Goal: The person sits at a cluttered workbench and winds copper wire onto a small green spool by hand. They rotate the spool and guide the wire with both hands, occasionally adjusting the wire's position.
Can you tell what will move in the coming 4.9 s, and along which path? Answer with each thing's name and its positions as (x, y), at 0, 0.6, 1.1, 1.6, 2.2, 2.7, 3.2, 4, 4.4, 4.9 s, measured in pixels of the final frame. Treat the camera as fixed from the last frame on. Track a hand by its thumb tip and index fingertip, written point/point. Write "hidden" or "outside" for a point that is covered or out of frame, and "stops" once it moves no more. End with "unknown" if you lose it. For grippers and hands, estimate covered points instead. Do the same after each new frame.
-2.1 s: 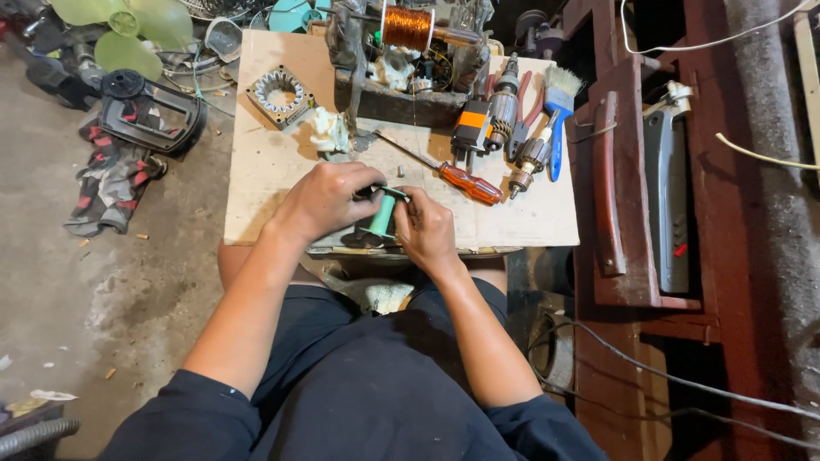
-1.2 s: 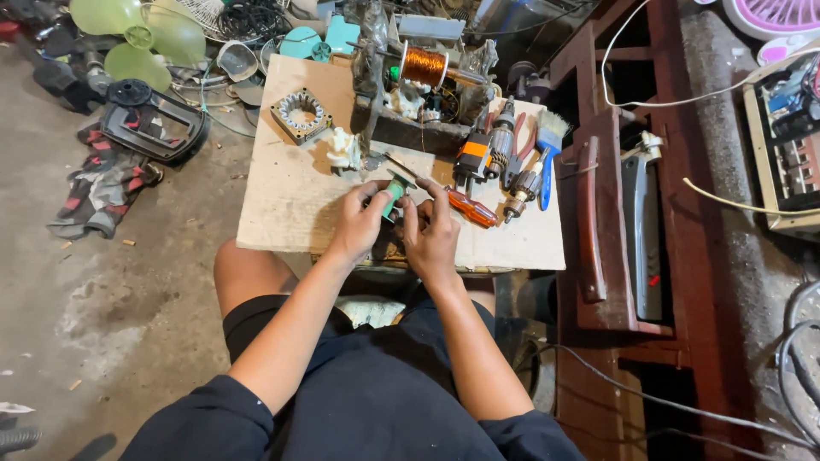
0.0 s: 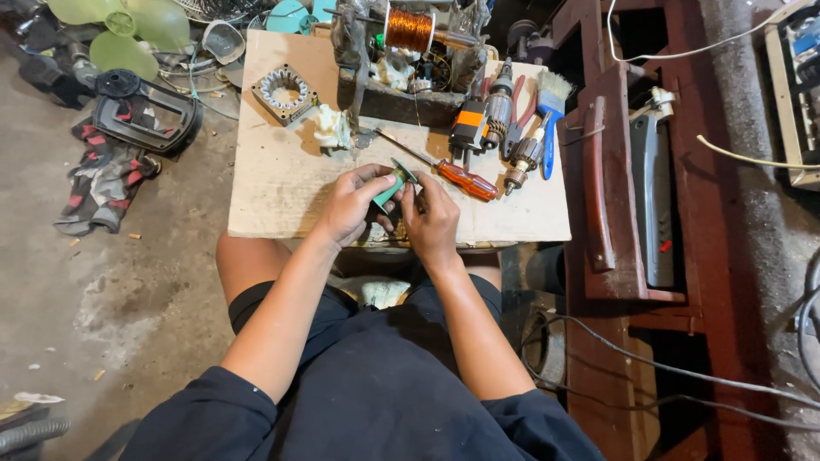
small green spool: (391, 188) (388, 188) (390, 189) (395, 186) (379, 184) (391, 230) (389, 259) (369, 270) (369, 232) (373, 272)
left hand: (396, 176)/(400, 177) (392, 175)/(391, 171) (396, 177)/(394, 171) (397, 180)/(399, 171) (382, 185)/(381, 189) (403, 249)/(381, 241) (391, 268)/(389, 262) (365, 269)/(366, 260) (372, 241)/(358, 227) (371, 255)/(361, 263)
right hand: (409, 183)/(410, 172) (404, 189)/(408, 177) (411, 186)/(411, 180) (414, 184)/(415, 181) (411, 206)/(405, 204) (426, 237)/(429, 240) (440, 249)/(428, 253) (407, 247)/(406, 248) (394, 251)/(402, 251) (414, 239)/(419, 243)

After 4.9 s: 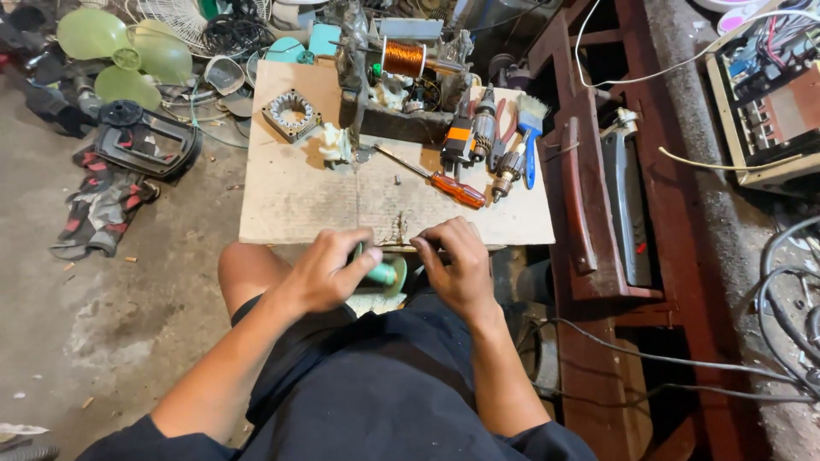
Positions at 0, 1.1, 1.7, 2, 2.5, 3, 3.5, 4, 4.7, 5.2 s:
small green spool: (378, 270) (354, 236) (355, 232) (367, 258) (360, 267) (346, 247) (361, 234) (378, 270) (382, 268) (373, 244)
thin copper wire strand: hidden (371, 249) (372, 248) (375, 249) (379, 250) (382, 250) (385, 249) (387, 249) (411, 264) (407, 261)
left hand: (376, 254)/(367, 264) (338, 211)/(347, 231) (340, 208)/(347, 230) (360, 239)/(357, 251) (359, 232)/(365, 251) (336, 212)/(354, 237) (351, 224)/(351, 232) (370, 262)/(368, 261) (366, 254)/(372, 256) (350, 218)/(370, 223)
right hand: (415, 237)/(420, 241) (370, 276)/(362, 277) (373, 269)/(364, 277) (401, 232)/(400, 237) (398, 228)/(393, 237) (375, 266)/(368, 271) (390, 248)/(395, 257) (400, 227)/(401, 233) (416, 222)/(416, 230) (391, 255)/(391, 261)

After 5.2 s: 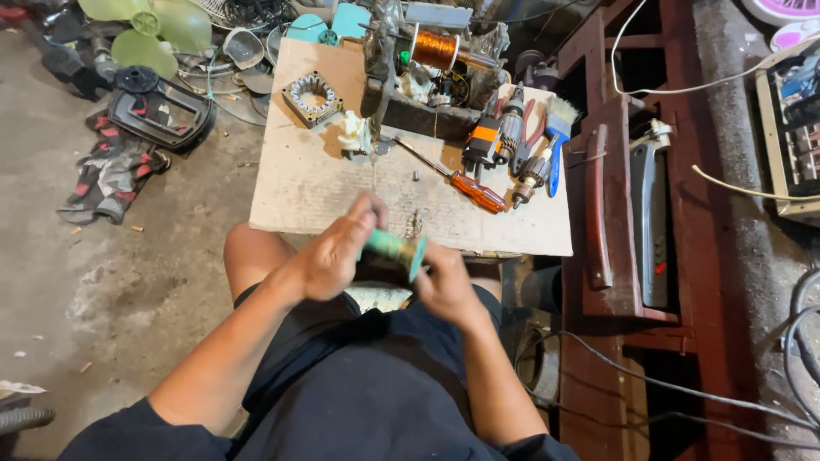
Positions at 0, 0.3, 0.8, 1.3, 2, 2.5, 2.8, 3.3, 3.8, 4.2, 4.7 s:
small green spool: (389, 246) (397, 251) (395, 268) (390, 234) (381, 254) (381, 236) (389, 259) (385, 279) (364, 269) (384, 224) (380, 234)
thin copper wire strand: (422, 265) (420, 263) (416, 260) (395, 252) (393, 253) (392, 254) hidden hidden hidden (384, 260) (398, 262)
left hand: (368, 217)/(388, 223) (388, 232)/(383, 223) (387, 233)/(394, 242) (362, 217)/(377, 229) (363, 221)/(371, 249) (359, 212)/(367, 240) (389, 249)/(364, 260) (384, 253)/(368, 271) (359, 231)/(365, 256) (362, 201)/(370, 221) (364, 213)/(367, 230)
right hand: (406, 257)/(404, 263) (413, 230)/(418, 235) (418, 231)/(419, 234) (390, 275)/(383, 275) (402, 261)/(398, 268) (393, 270)/(391, 273) (417, 248)/(414, 252) (416, 244)/(417, 246) (389, 268)/(383, 267) (380, 288)/(372, 290) (409, 288)/(408, 288)

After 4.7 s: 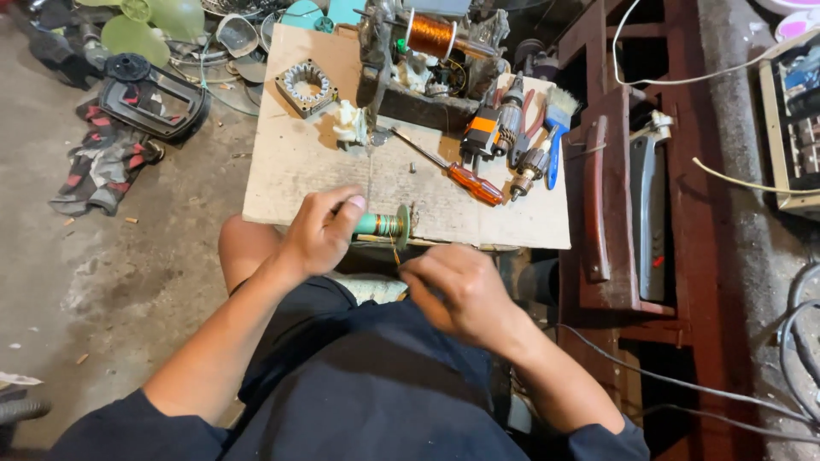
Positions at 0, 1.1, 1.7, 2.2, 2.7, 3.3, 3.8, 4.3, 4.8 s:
small green spool: (377, 224) (385, 262) (382, 267) (367, 213) (371, 208) (381, 235) (380, 260) (377, 221) (407, 211)
thin copper wire strand: (395, 252) (399, 244) (390, 249) (374, 234) (377, 232) (381, 239) (384, 243) (391, 238) (397, 232)
left hand: (360, 202)/(364, 220) (380, 237)/(369, 255) (381, 231)/(377, 259) (342, 175)/(358, 208) (355, 187)/(354, 209) (378, 209)/(358, 238) (368, 221)/(358, 252) (367, 192)/(366, 214) (366, 200)/(392, 194)
right hand: (406, 278)/(405, 278) (405, 219)/(401, 225) (401, 231)/(393, 235) (377, 257)/(366, 259) (387, 257)/(377, 254) (400, 223)/(395, 228) (389, 228)/(387, 231) (370, 246)/(390, 246) (411, 220)/(453, 237)

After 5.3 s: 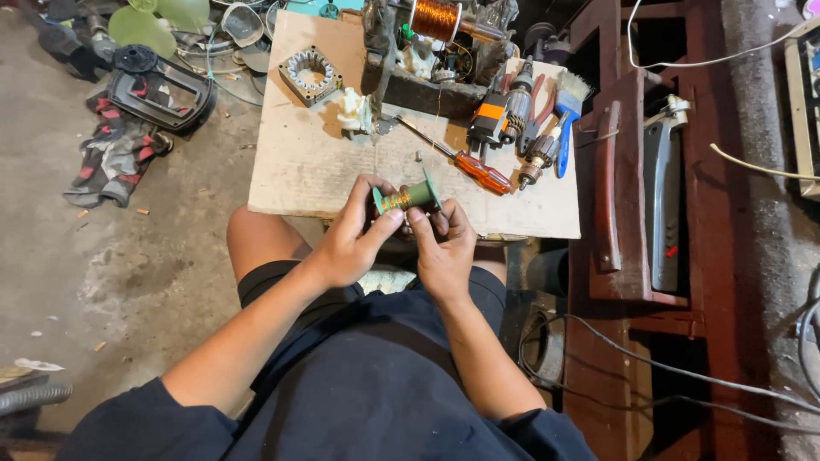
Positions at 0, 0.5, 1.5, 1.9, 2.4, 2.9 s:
small green spool: (406, 199) (390, 213) (384, 230) (383, 213) (385, 247) (383, 235)
thin copper wire strand: (407, 218) (394, 228) hidden hidden (395, 227) hidden
left hand: (398, 213)/(392, 196) (387, 206)/(376, 199) (380, 218)/(374, 203) (364, 192)/(376, 194) (383, 217)/(388, 216) (379, 216)/(371, 207)
right hand: (416, 209)/(443, 234) (395, 241)/(399, 237) (420, 239)/(417, 234) (385, 252)/(381, 239) (413, 227)/(407, 225) (426, 237)/(423, 236)

